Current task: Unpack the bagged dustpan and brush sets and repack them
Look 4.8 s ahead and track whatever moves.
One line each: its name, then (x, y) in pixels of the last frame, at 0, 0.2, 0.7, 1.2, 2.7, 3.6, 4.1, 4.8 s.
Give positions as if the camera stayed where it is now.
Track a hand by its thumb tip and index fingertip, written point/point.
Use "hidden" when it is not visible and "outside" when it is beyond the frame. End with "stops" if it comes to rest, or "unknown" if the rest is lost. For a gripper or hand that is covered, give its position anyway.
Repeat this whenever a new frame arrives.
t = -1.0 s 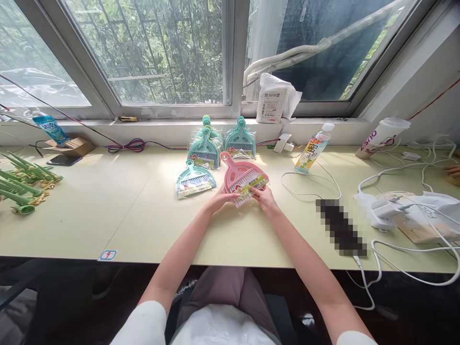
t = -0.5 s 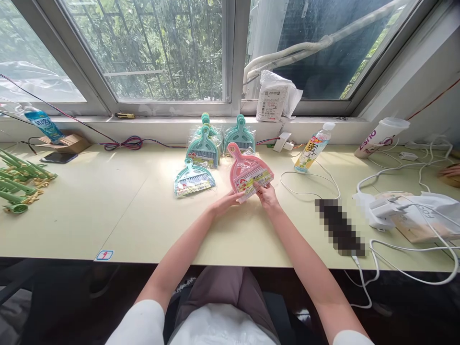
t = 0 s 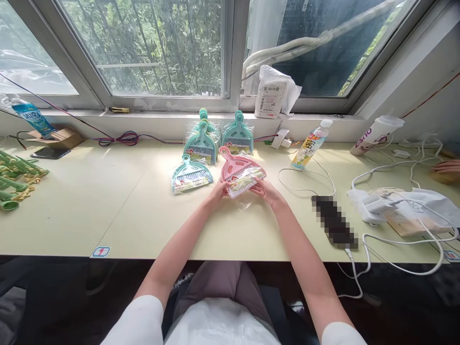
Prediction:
pink bagged dustpan and brush set: (240, 172) (236, 170) (253, 177) (256, 182) (228, 129) (238, 146) stops
drink bottle with yellow label: (311, 146) (311, 146) (311, 146) (311, 146) (311, 146) (311, 146) (311, 146) (280, 206)
left hand: (232, 185)/(233, 172) (222, 178)/(226, 173) (224, 182)/(229, 178) (233, 188)/(235, 179) (227, 178)/(229, 174) (229, 180)/(232, 178) (232, 183)/(235, 182) (278, 228)/(275, 197)
right hand: (253, 178)/(251, 177) (260, 174)/(257, 172) (257, 177)/(256, 175) (253, 183)/(258, 169) (245, 150)/(251, 143) (247, 177)/(246, 165) (311, 139)/(340, 128) (289, 221)/(297, 190)

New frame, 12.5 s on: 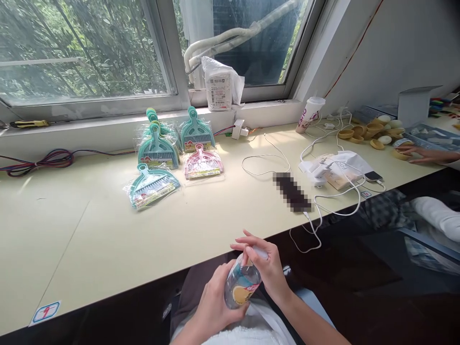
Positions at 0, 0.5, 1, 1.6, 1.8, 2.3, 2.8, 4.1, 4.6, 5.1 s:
pink bagged dustpan and brush set: (203, 164) (203, 164) (203, 164) (203, 164) (203, 164) (200, 165) (199, 164) (194, 135) stops
drink bottle with yellow label: (243, 282) (221, 257) (241, 172) (256, 132) stops
colorful paper label: (155, 196) (155, 196) (155, 196) (155, 196) (155, 196) (147, 202) (169, 192) stops
left hand: (243, 305)/(240, 264) (234, 271)/(223, 242) (214, 196)/(205, 174) (165, 184)/(158, 179) (168, 185)/(162, 181) (170, 185)/(164, 181) (187, 184)/(190, 179) (194, 157)/(191, 151) (193, 156)/(192, 152) (192, 155)/(188, 146)
right hand: (244, 246)/(234, 245) (244, 281)/(239, 221) (228, 196)/(240, 177) (248, 145)/(258, 139) (248, 145)/(259, 139) (210, 180)/(220, 159) (213, 170)/(219, 158) (208, 145)/(211, 138) (207, 141)/(211, 136) (206, 142)/(210, 139)

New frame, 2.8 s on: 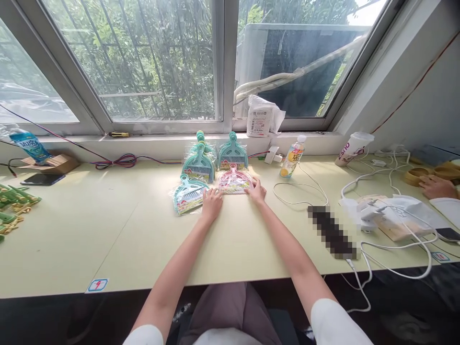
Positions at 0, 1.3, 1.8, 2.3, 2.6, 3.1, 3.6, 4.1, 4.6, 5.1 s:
pink bagged dustpan and brush set: (234, 181) (231, 155) stops
teal dustpan: (190, 195) (190, 195) (190, 195) (190, 195) (190, 195) (190, 195) (204, 210) (205, 208) (207, 210) (207, 212)
teal brush with blue bristles: (190, 195) (190, 195) (190, 195) (190, 195) (190, 195) (190, 195) (204, 211) (205, 208) (207, 211) (207, 212)
colorful paper label: (191, 204) (191, 204) (191, 204) (191, 204) (191, 204) (191, 204) (204, 221) stops
clear plastic bag: (190, 196) (190, 196) (190, 196) (190, 196) (190, 196) (190, 196) (205, 213) (205, 211) (206, 213) (207, 215)
left hand: (220, 198)/(223, 193) (228, 174)/(227, 168) (228, 172)/(227, 169) (227, 172)/(224, 163) (227, 172)/(224, 165) (228, 178)/(229, 174) (239, 208)/(245, 208) (192, 204)/(186, 198) (197, 193)/(199, 195) (200, 197)/(201, 195)
right hand: (245, 189)/(253, 179) (242, 164)/(245, 159) (242, 161)/(246, 156) (240, 162)/(245, 160) (240, 162)/(245, 159) (245, 179)/(251, 169) (243, 200)/(236, 204) (235, 194)/(233, 188) (230, 173)/(233, 166) (232, 173)/(234, 166)

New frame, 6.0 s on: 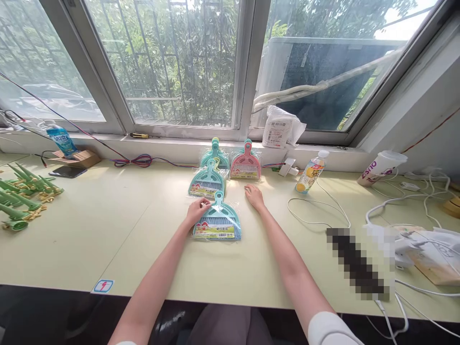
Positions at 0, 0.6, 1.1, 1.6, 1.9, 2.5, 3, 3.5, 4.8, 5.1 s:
teal dustpan: (218, 219) (249, 212) (248, 195) (246, 191) (240, 189) (250, 192) (248, 203) (241, 217) (258, 224) (248, 212)
teal brush with blue bristles: (218, 220) (249, 213) (249, 195) (248, 193) (243, 191) (253, 195) (250, 205) (245, 217) (255, 222) (264, 221)
colorful paper label: (215, 231) (250, 228) (255, 213) (268, 204) (313, 211) stops
clear plastic bag: (217, 222) (252, 220) (253, 204) (256, 201) (251, 199) (266, 203) (252, 208) (229, 208) (207, 227) (207, 227)
left hand: (211, 204)/(210, 206) (239, 198)/(236, 193) (240, 203)/(238, 195) (241, 204)/(236, 192) (238, 202)/(232, 190) (244, 205)/(243, 192) (226, 191)/(230, 194) (231, 196)/(229, 196) (250, 209)/(254, 204) (239, 203)/(239, 201)
right hand: (247, 191)/(243, 188) (260, 215)/(261, 200) (266, 206)/(262, 209) (272, 202)/(272, 207) (293, 201)/(286, 204) (265, 205)/(269, 203) (266, 208)/(266, 204) (261, 216)/(257, 210) (256, 210)/(257, 214) unknown

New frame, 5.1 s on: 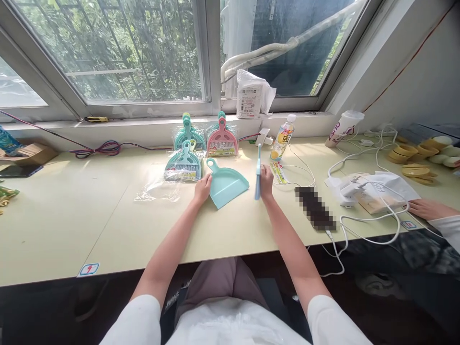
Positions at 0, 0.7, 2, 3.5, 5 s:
teal dustpan: (226, 185) (223, 186) (231, 200) (227, 181) (220, 176)
teal brush with blue bristles: (241, 190) (258, 184) (231, 199) (226, 182) (218, 175)
colorful paper label: (280, 173) (280, 173) (280, 173) (270, 168) (223, 185)
left hand: (214, 177)/(215, 176) (208, 180)/(209, 182) (227, 185)/(229, 186) (219, 181)/(218, 177) (218, 182)/(215, 172)

